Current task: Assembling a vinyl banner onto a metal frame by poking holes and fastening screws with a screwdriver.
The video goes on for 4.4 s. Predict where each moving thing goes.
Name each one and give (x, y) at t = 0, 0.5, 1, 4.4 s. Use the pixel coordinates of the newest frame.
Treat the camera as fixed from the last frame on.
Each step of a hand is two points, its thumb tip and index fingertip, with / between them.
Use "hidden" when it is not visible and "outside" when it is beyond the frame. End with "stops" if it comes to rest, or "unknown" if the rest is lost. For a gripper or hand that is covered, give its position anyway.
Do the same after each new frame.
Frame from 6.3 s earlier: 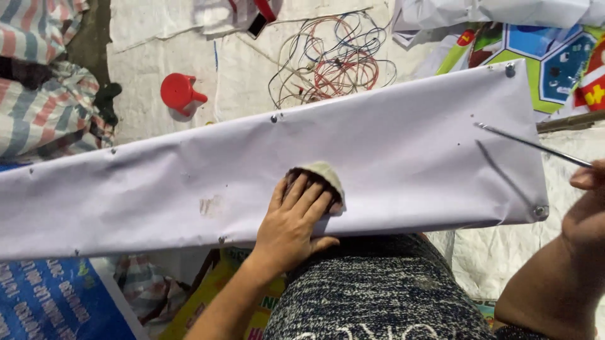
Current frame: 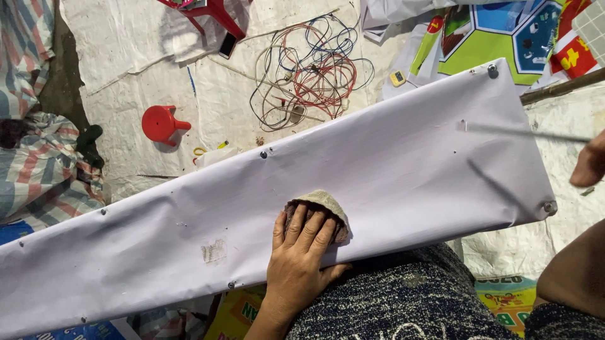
folded beige and brown work glove: (320, 212) (318, 212) (318, 214) (272, 212)
left hand: (353, 264)/(333, 220) (350, 262)/(332, 221) (350, 264)/(333, 223) (328, 272)/(292, 219)

